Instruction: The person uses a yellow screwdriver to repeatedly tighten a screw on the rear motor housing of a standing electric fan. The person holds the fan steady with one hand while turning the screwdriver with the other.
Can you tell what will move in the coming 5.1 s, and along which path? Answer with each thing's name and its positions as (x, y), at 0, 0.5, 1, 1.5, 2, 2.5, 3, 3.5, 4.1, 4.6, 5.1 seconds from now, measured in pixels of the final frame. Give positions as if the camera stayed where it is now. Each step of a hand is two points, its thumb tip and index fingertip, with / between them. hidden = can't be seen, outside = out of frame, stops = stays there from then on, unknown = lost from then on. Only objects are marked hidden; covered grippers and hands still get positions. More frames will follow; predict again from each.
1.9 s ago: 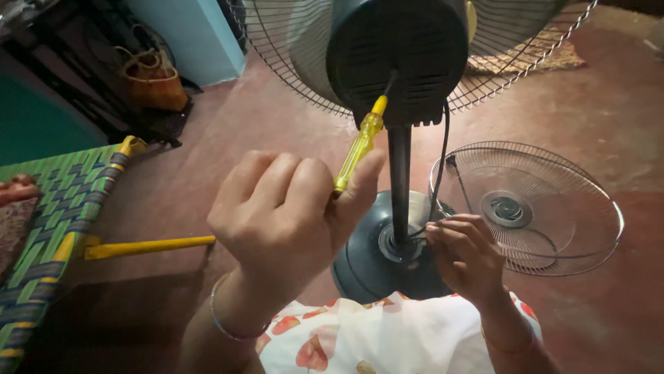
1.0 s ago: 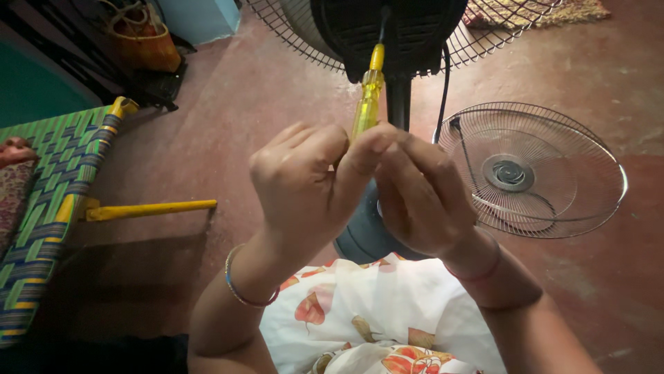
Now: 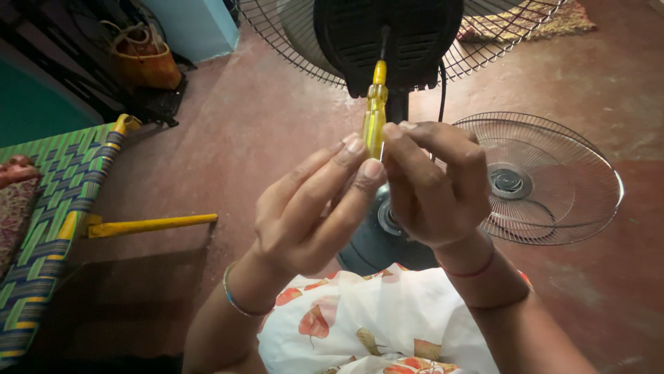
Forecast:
yellow screwdriver: (377, 106) (380, 102) (371, 101) (375, 101) (391, 63) (403, 73) (414, 82) (424, 90) (399, 98) (396, 103) (379, 107)
left hand: (375, 164)/(375, 154) (402, 154)/(359, 150) (394, 153)/(350, 161) (376, 158)/(375, 149) (386, 43)/(397, 15) (400, 35)/outside (386, 35)/(387, 12) (401, 41)/outside (370, 45)/(371, 35) (381, 50)/(367, 41) (361, 110)/(319, 55)
right hand: (388, 147)/(395, 134) (390, 169)/(413, 155) (373, 181)/(417, 156) (363, 175)/(390, 161) (352, 159)/(370, 139) (338, 133)/(351, 109) (353, 114)/(363, 85) (407, 86)/(414, 57) (378, 90)/(390, 68) (417, 135)/(437, 127) (407, 145)/(403, 147)

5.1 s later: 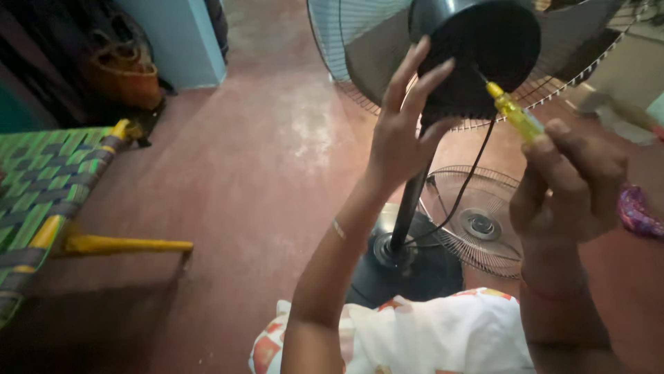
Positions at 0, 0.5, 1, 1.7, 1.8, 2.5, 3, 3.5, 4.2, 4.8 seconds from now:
yellow screwdriver: (513, 111) (439, 152) (376, 239) (380, 247) (381, 249) (404, 268) (467, 276) (502, 270) (541, 185) (552, 109)
left hand: (463, 121)/(448, 69) (401, 227)/(395, 198) (375, 242)/(366, 222) (379, 251)/(369, 236) (379, 249)/(369, 234) (392, 275)/(394, 251) (431, 273)/(433, 243) (454, 260)/(445, 224) (449, 260)/(441, 222) (441, 259)/(433, 221)
right hand: (533, 143)/(537, 142) (431, 198)/(433, 199) (385, 254)/(376, 240) (387, 267)/(382, 259) (389, 270)/(384, 263) (407, 274)/(408, 270) (485, 272)/(483, 272) (530, 278)/(525, 273) (566, 205)/(582, 190) (584, 145)/(596, 133)

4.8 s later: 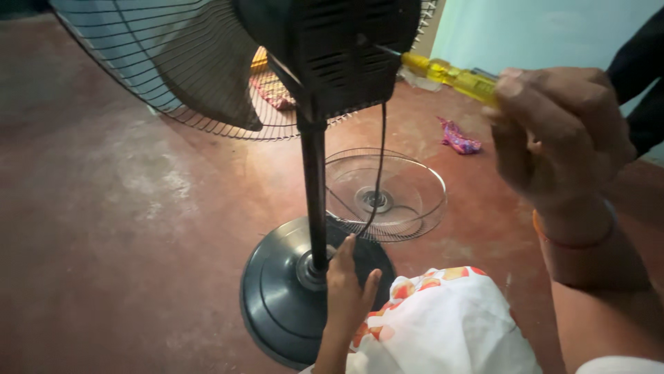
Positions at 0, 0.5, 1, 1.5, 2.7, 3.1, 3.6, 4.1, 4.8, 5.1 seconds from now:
yellow screwdriver: (448, 75) (440, 74) (440, 70) (430, 84) (399, 84) (402, 92) (409, 88) (413, 81) (399, 95) (395, 83)
left hand: (377, 272)/(349, 237) (386, 282)/(364, 243) (379, 280)/(357, 245) (375, 278)/(356, 244) (375, 279)/(362, 248) (375, 280)/(363, 251) (373, 279)/(362, 252) (372, 278)/(361, 253) (356, 270)/(335, 240) (356, 272)/(337, 240)
right hand: (500, 106)/(512, 88) (493, 111)/(514, 87) (486, 114)/(505, 86) (474, 122)/(490, 102) (472, 129)/(413, 109) (472, 132)/(451, 132) (486, 144)/(453, 136) (483, 126)/(456, 129) (438, 157)/(436, 155) (439, 149)/(428, 155)

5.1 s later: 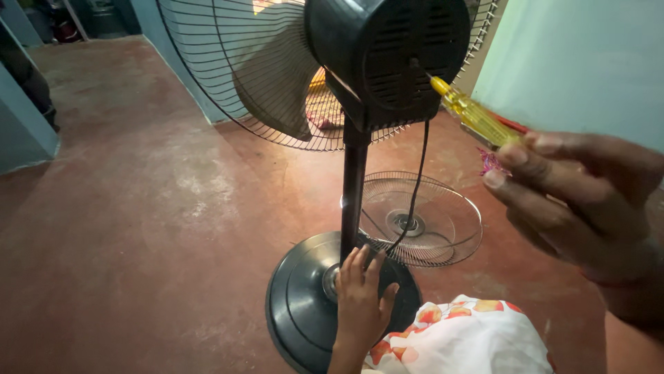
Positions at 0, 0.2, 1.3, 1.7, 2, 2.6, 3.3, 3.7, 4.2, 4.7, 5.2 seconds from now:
yellow screwdriver: (465, 109) (465, 106) (458, 105) (458, 106) (455, 104) (452, 108) (452, 123) (463, 118) (471, 110) stops
right hand: (499, 169)/(490, 172) (496, 173)/(487, 169) (479, 175)/(472, 174) (487, 187)/(481, 188) (477, 193)/(473, 193) (456, 180)/(451, 190) (472, 162)/(469, 168) (482, 163)/(485, 164) (515, 162)/(498, 164) (504, 162)/(501, 165) (503, 162)/(506, 157)

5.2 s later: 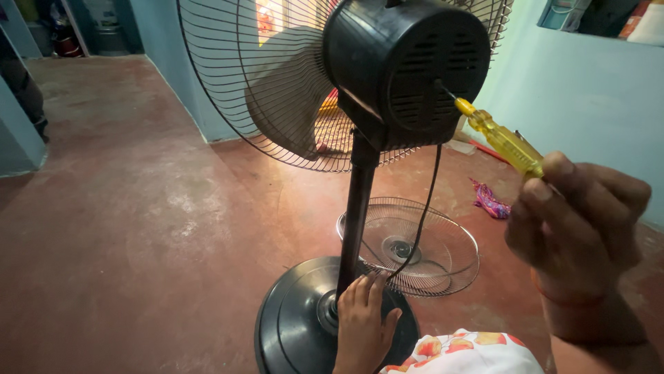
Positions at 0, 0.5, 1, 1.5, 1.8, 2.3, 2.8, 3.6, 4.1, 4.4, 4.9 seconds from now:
yellow screwdriver: (493, 133) (491, 134) (485, 134) (477, 138) (477, 138) (478, 137) (489, 133) (492, 118) (488, 128) (498, 126) (528, 141)
left hand: (399, 313)/(381, 274) (398, 312)/(381, 274) (398, 310)/(381, 273) (396, 310)/(381, 274) (395, 309)/(381, 275) (395, 310)/(382, 279) (396, 309)/(383, 280) (398, 311)/(388, 282) (400, 312)/(393, 285) (413, 305)/(411, 282) (412, 107)/(431, 64)
right hand: (524, 190)/(530, 185) (513, 183)/(538, 194) (509, 199)/(513, 209) (490, 210)/(499, 214) (497, 208)/(500, 210) (510, 194)/(501, 196) (512, 183)/(534, 191) (513, 177)/(528, 182) (512, 189)/(520, 203) (523, 185)/(539, 195) (552, 175)/(582, 175)

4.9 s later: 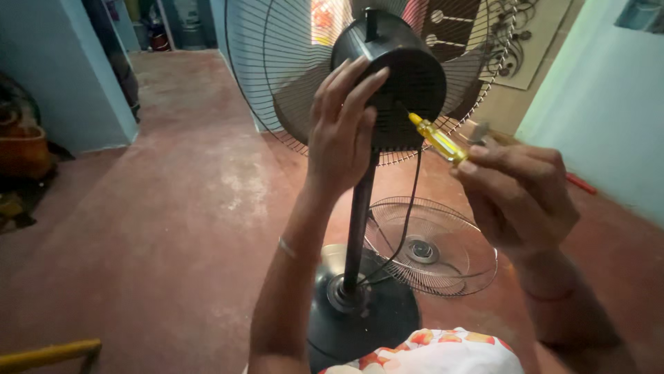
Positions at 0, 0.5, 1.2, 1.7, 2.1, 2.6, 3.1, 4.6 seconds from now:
yellow screwdriver: (436, 138) (448, 128) (445, 131) (410, 131) (399, 145) (410, 147) (413, 161) (429, 147)
left hand: (370, 106)/(380, 74) (403, 88)/(407, 43) (436, 126)/(465, 92) (412, 166)/(405, 138) (404, 149)/(364, 189) (409, 157)/(397, 196) (414, 167)/(406, 200) (415, 181)/(417, 174)
right hand: (456, 167)/(468, 167) (453, 148)/(474, 144) (450, 157)/(443, 150) (430, 220)/(428, 210) (462, 247)/(462, 240) (402, 221)/(410, 186) (399, 214)/(422, 184) (425, 189)/(451, 180)

